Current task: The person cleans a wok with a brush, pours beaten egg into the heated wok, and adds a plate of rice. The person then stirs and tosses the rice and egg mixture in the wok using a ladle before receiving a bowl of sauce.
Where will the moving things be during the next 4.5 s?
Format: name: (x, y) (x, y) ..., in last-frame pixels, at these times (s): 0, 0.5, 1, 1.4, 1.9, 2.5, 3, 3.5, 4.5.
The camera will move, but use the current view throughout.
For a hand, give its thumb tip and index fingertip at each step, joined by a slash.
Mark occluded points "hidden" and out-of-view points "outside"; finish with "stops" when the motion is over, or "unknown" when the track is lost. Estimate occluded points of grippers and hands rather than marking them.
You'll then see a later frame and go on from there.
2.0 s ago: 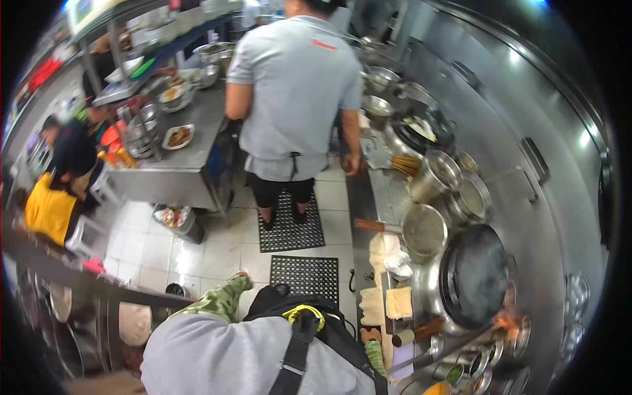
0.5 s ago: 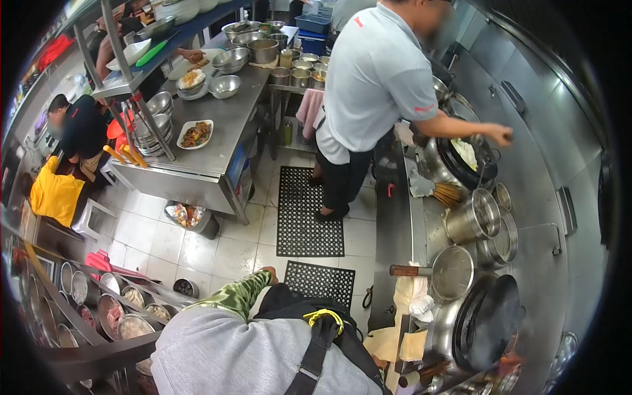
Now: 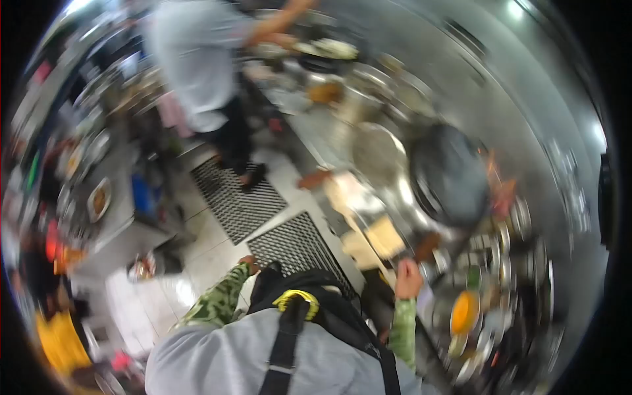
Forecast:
bamboo wok brush: (424, 251) (418, 254) (474, 256) (531, 185) (492, 180) (439, 175) (433, 180) (458, 225) (427, 255)
left hand: (258, 267)/(254, 262) (356, 255)/(359, 251) (434, 213)/(441, 203) (434, 208)/(448, 194) (433, 215)/(450, 197) (432, 215)/(452, 196) (432, 213)/(452, 194) (430, 216)/(450, 199) (350, 234)/(354, 227)
right hand: (403, 263)/(404, 261) (408, 265)/(423, 267) (494, 276)/(491, 267) (521, 184)/(523, 184) (481, 188)/(486, 189) (447, 193)/(449, 189) (450, 198)/(451, 186) (459, 248)/(460, 248) (427, 270)/(424, 272)

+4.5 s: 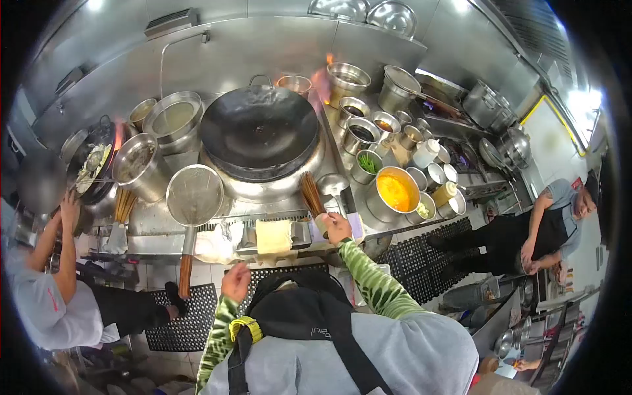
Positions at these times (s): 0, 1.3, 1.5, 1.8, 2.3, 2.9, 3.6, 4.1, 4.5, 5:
left hand: (247, 274)/(244, 265) (252, 368)/(248, 369) (243, 355)/(239, 356) (227, 351)/(223, 351) (243, 374)/(242, 376) (245, 301)/(239, 289) (273, 275)/(272, 270) (233, 351)/(226, 348) (260, 392)/outside (220, 357)/(214, 356)
right hand: (326, 215)/(328, 216) (285, 275)/(293, 268) (291, 277)/(295, 271) (294, 251)/(305, 252) (277, 258)/(278, 262) (272, 268)/(263, 274) (262, 265)/(255, 276) (271, 261)/(272, 263) (312, 263)/(315, 260) (307, 268)/(315, 262)

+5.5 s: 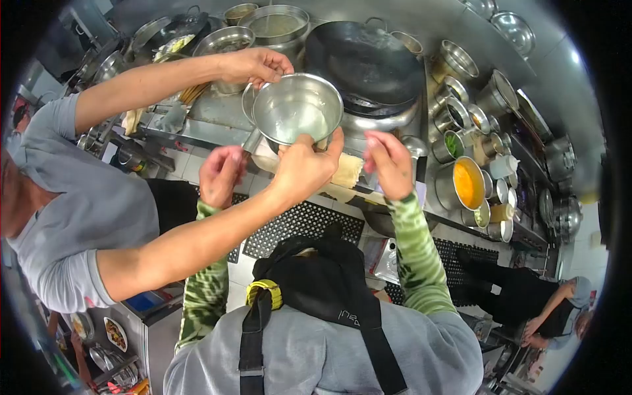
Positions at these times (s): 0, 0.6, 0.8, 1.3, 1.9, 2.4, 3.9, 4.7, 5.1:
steel pot of clear liquid: (297, 112) (342, 118) (382, 113) (496, 124) (511, 115) (494, 116) (483, 93) (474, 96) (474, 96)
left hand: (267, 154)/(271, 145) (364, 144)/(380, 132) (395, 142)/(415, 132) (485, 98)/(482, 97) (507, 95)/(503, 93) (492, 94)/(488, 95) (480, 83)/(479, 79) (503, 114)/(507, 108) (514, 163)/(526, 157)
right hand: (373, 140)/(366, 136) (383, 119)/(376, 114) (420, 123)/(411, 116) (517, 142)/(514, 139) (525, 128)/(523, 130) (508, 128)/(508, 130) (495, 101)/(494, 105) (491, 103)/(490, 109) (497, 89)/(495, 87)

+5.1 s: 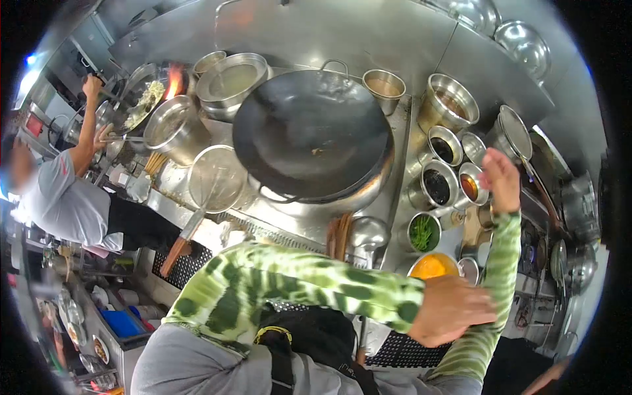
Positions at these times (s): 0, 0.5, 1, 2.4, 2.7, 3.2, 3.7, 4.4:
bamboo wok brush: (339, 240) (339, 240) (339, 240) (363, 97) (306, 149) (298, 119) (269, 145) hidden
large black wok: (310, 133) (310, 133) (310, 133) (301, 131) (296, 130) (291, 128) (251, 140) (214, 179)
left hand: (462, 321)/(490, 314) (166, 324)/(168, 311) (175, 318)/(179, 308) (281, 201)/(282, 195) (279, 203)/(279, 197) (277, 203)/(277, 196) (232, 225)/(229, 210) (171, 322)/(167, 313)
right hand: (488, 158)/(487, 151) (285, 283)/(290, 282) (327, 289)/(347, 278) (359, 116)/(368, 110) (310, 153)/(316, 141) (299, 138)/(306, 125) (267, 163)/(267, 146) (181, 307)/(185, 298)

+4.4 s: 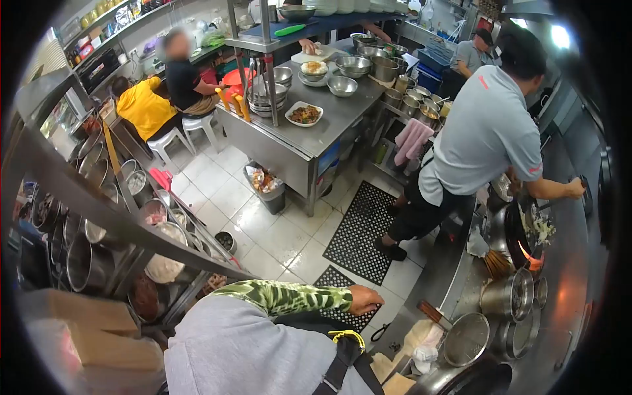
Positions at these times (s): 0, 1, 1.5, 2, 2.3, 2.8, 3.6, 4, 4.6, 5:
left hand: (373, 308)/(382, 302) (334, 277)/(341, 273) (332, 283)/(340, 278) (333, 281)/(341, 276) (335, 284)/(343, 280) (355, 322)/(363, 322) (362, 366)/(365, 362) (348, 360)/(350, 360) (340, 388)/(347, 391) outside
right hand: (390, 329)/(393, 325) (368, 306)/(367, 307) (368, 306)/(365, 309) (368, 307)/(363, 313) (379, 323)/(372, 329) outside outside unknown

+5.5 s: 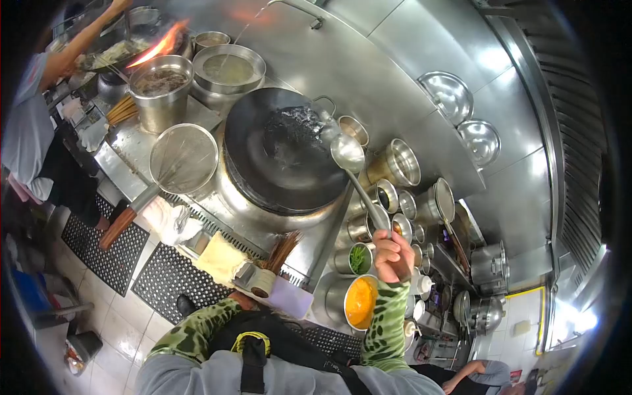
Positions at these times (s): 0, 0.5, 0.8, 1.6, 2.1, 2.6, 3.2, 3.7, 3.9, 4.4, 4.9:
long steel ladle: (366, 200) (426, 193) (424, 193) (312, 238) (363, 380) (371, 373) (361, 368) (368, 363) (370, 365) (381, 373) (372, 314)
left hand: (266, 307)/(271, 303) (230, 307)/(229, 299) (162, 313)/(156, 307) (126, 316)/(122, 309) (155, 301)/(154, 297) (188, 294)/(188, 294) (187, 291)/(184, 289) (178, 289)/(177, 287) (180, 295)/(178, 291) (182, 295)/(180, 292) (171, 289)/(171, 284)
right hand: (397, 232)/(387, 232) (422, 207)/(424, 199) (425, 201)/(421, 202) (293, 279)/(315, 256) outside outside outside/(361, 389) outside/(373, 381) outside/(378, 384) outside/(389, 390) (398, 370)/(387, 348)

